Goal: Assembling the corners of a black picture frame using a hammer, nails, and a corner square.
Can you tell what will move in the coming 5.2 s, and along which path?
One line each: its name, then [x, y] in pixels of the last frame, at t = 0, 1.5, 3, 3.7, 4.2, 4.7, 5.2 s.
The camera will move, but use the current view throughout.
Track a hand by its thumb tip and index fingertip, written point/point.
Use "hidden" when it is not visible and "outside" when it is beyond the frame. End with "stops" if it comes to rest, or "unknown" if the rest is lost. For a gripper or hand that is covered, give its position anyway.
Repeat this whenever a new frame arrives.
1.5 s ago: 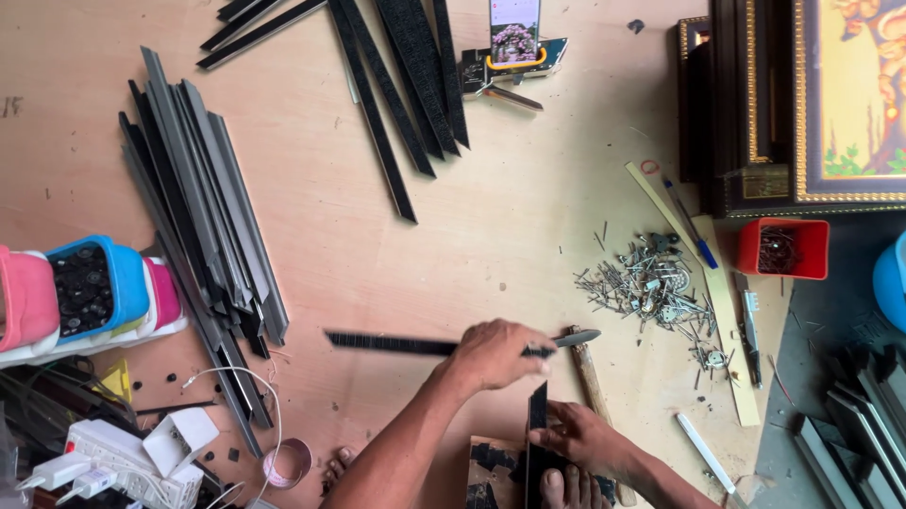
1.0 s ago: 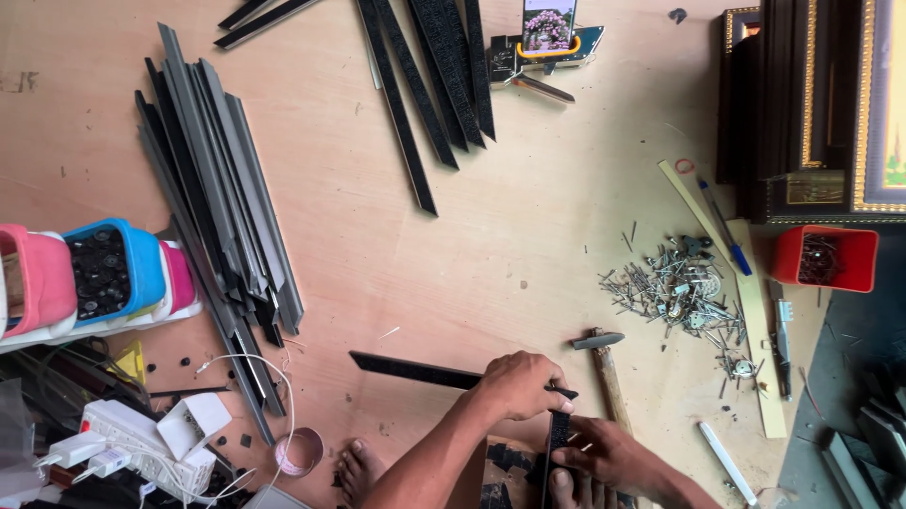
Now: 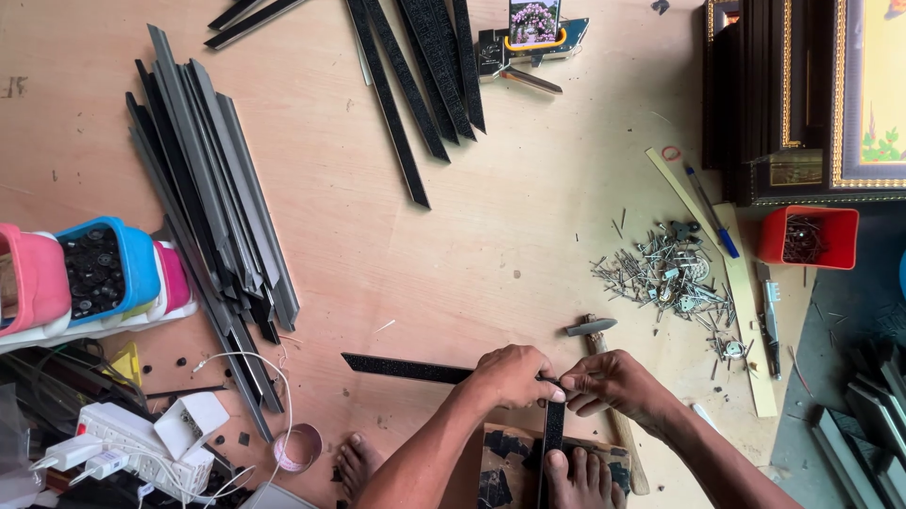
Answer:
short black frame strip: [450, 375] [452, 385] [457, 387] [437, 381] stops
long black frame strip: [552, 452] [551, 499] [551, 483] [535, 502] stops
small metal nail: hidden hidden hidden [560, 343] [546, 368] stops
left hand: [561, 402]/[544, 393] [576, 406]/[528, 414] [576, 404]/[528, 417] [567, 396]/[518, 406] stops
right hand: [566, 380]/[562, 389] [603, 270]/[605, 265] [612, 237]/[619, 238] [573, 349]/[563, 348] [550, 369]/[550, 369] stops

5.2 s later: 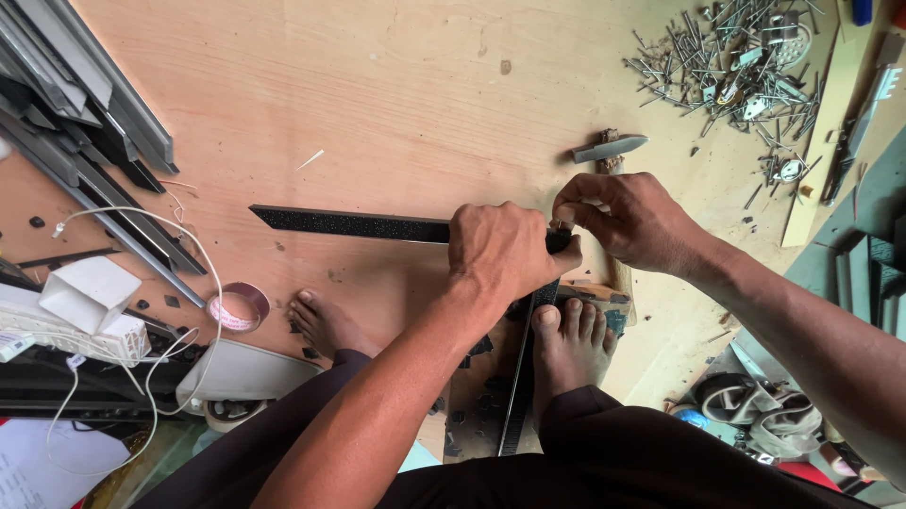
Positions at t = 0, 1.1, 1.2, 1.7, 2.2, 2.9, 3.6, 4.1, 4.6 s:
wooden-handled hammer: [613, 173] [613, 173] [613, 173] [613, 173] [613, 173] [653, 167] hidden hidden [638, 232]
short black frame strip: [411, 229] [425, 243] [425, 242] [424, 242] [425, 242] [412, 248] [408, 258] stops
long black frame strip: [525, 356] [539, 334] [539, 332] [538, 334] [539, 328] [531, 378] [527, 392] stops
small metal nail: [559, 222] [568, 240] [568, 239] [568, 238] [560, 242] [560, 242] [560, 242] hidden hidden
left hand: [582, 254]/[518, 257] [581, 274]/[522, 270] [581, 274]/[523, 269] [579, 272]/[520, 273] [583, 257]/[522, 274] [582, 260]/[519, 278] [584, 264]/[529, 275] [586, 267]/[536, 272] [577, 274]/[530, 281]
right hand: [561, 214]/[560, 210] [567, 267]/[533, 188] [566, 267]/[532, 188] [557, 263]/[542, 196] [605, 273]/[635, 237] [739, 214]/[724, 186] unknown

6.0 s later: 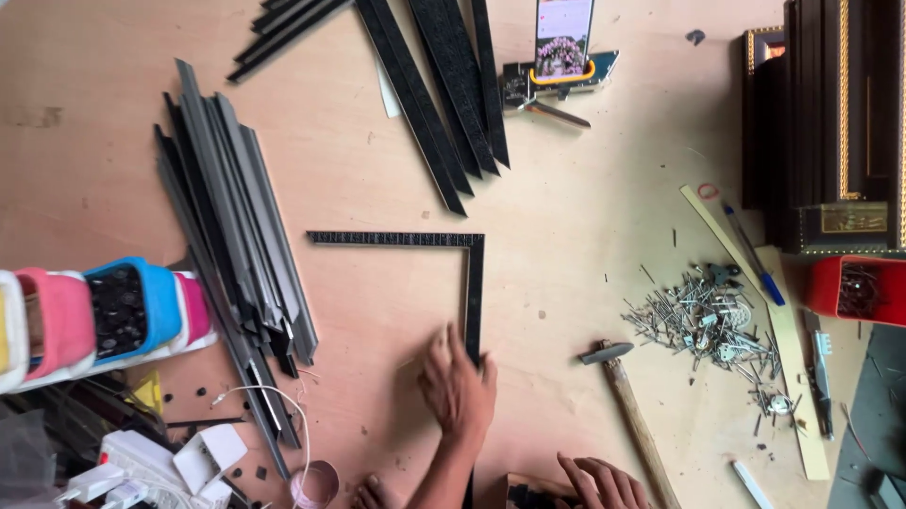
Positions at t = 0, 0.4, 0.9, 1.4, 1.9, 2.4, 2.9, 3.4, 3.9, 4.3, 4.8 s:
short black frame strip: [396, 239] [372, 207] [318, 59] stops
long black frame strip: [473, 361] [473, 341] [531, 153] stops
short black frame strip: hidden hidden hidden [288, 224] [509, 241] [895, 487] outside [851, 467] [582, 285] [534, 360] [507, 383]
long black frame strip: hidden hidden hidden hidden hidden hidden hidden outside [610, 431] [583, 490] outside
left hand: [488, 355]/[450, 319] [482, 332]/[463, 330] [433, 168]/[396, 140] [345, 302]/[330, 300] [540, 360]/[513, 326] [651, 478]/[681, 458] [702, 508]/[719, 491] [854, 485]/[888, 456] [572, 331]/[587, 289] [622, 348]/[580, 376] [586, 373]/[588, 354]
right hand: [556, 494]/[565, 449] [563, 495]/[568, 448] [578, 483]/[572, 451] [561, 502]/[564, 445] [639, 375]/[658, 329] outside outside outside [609, 457]/[607, 420] [591, 459]/[591, 423] [598, 461]/[588, 449]

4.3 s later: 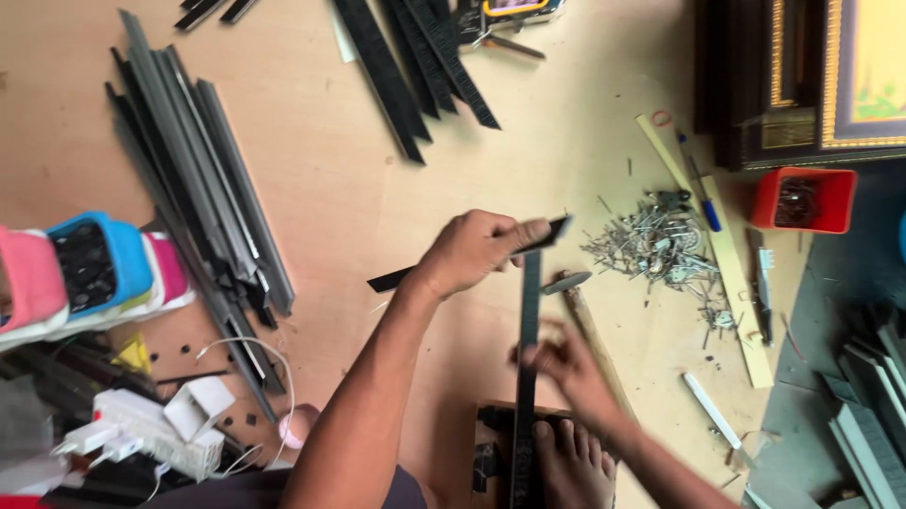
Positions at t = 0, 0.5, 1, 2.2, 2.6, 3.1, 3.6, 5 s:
short black frame strip: [467, 254] [448, 284] [433, 315] [435, 340] [440, 343] [443, 349] [443, 349] [438, 341]
long black frame strip: [527, 375] [529, 412] [532, 439] [534, 437] [539, 441] [542, 420] [540, 415] [532, 432]
small metal nail: hidden hidden hidden hidden hidden hidden [580, 244] [542, 323]
left hand: [542, 229]/[513, 268] [517, 263]/[521, 250] [533, 332]/[535, 320] [539, 377]/[522, 346] [559, 360]/[514, 354] [559, 361]/[518, 359] [560, 364]/[514, 372] [566, 351]/[519, 356]
right hand: [531, 346]/[533, 319] [540, 350]/[533, 344] [531, 366]/[537, 363] [552, 337]/[548, 345] [554, 340]/[551, 348] [588, 191]/[597, 181] [589, 229]/[586, 215] [547, 324]/[536, 316]

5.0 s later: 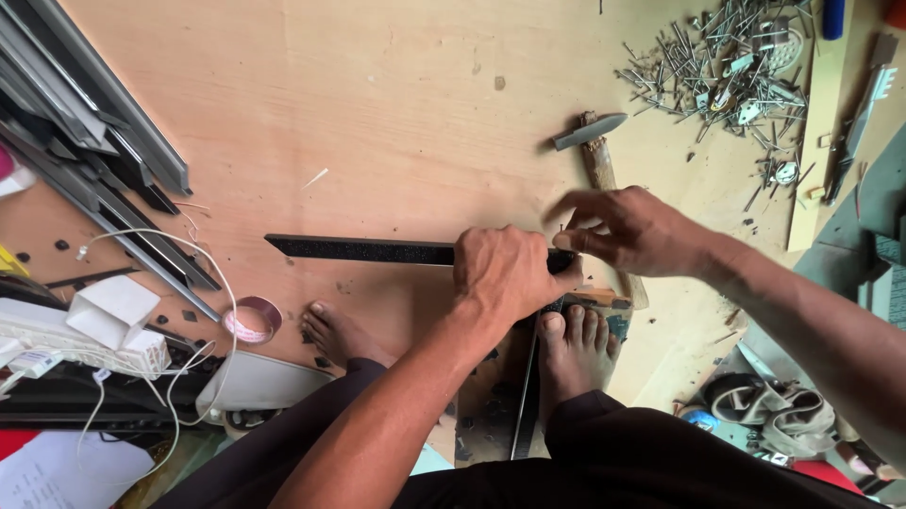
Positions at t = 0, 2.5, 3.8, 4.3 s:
wooden-handled hammer: [604, 181] [641, 189] [695, 319] [695, 319]
short black frame strip: [420, 253] [419, 251] [368, 285] outside
long black frame strip: [534, 368] [524, 376] [530, 365] [440, 179]
left hand: [587, 274]/[524, 274] [584, 274]/[532, 287] [549, 295]/[521, 245] outside
right hand: [567, 240]/[552, 225] [707, 236]/[699, 211] [604, 308]/[613, 264] [555, 335]/[547, 286]

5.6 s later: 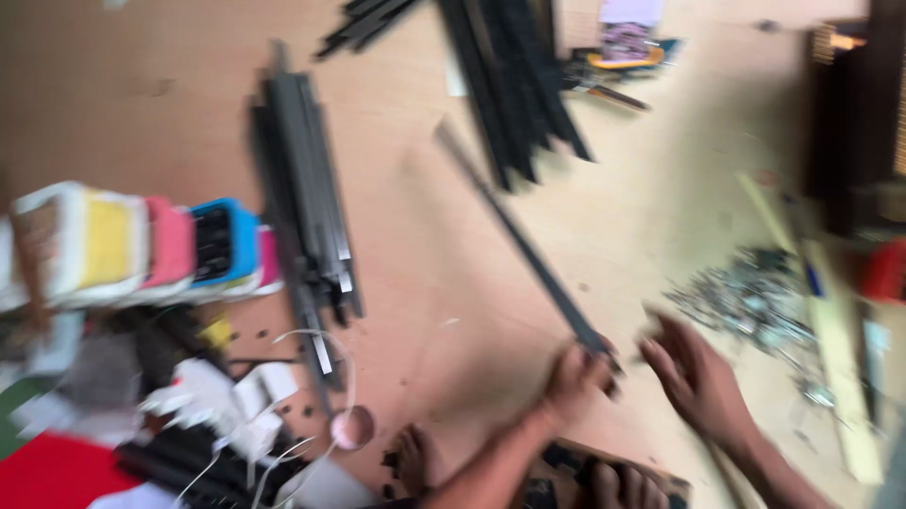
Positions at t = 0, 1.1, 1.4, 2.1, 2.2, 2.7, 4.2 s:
short black frame strip: [527, 252] [845, 496] [686, 269] [559, 326] [567, 330] [510, 363] [516, 382]
long black frame strip: hidden [856, 272] [893, 270] [588, 474] [584, 479] outside [601, 501]
left hand: [598, 354]/[604, 357] [889, 443]/[865, 384] [698, 278]/[710, 280] [618, 288]/[602, 291] [615, 319]/[605, 313] [612, 398]/[618, 384] [629, 442]/[582, 410]
right hand: [645, 359]/[655, 321] [877, 426]/[885, 409] [885, 298]/[811, 295] [601, 384]/[589, 386] [605, 386]/[592, 386] [609, 436]/[609, 424] [631, 399]/[628, 405]

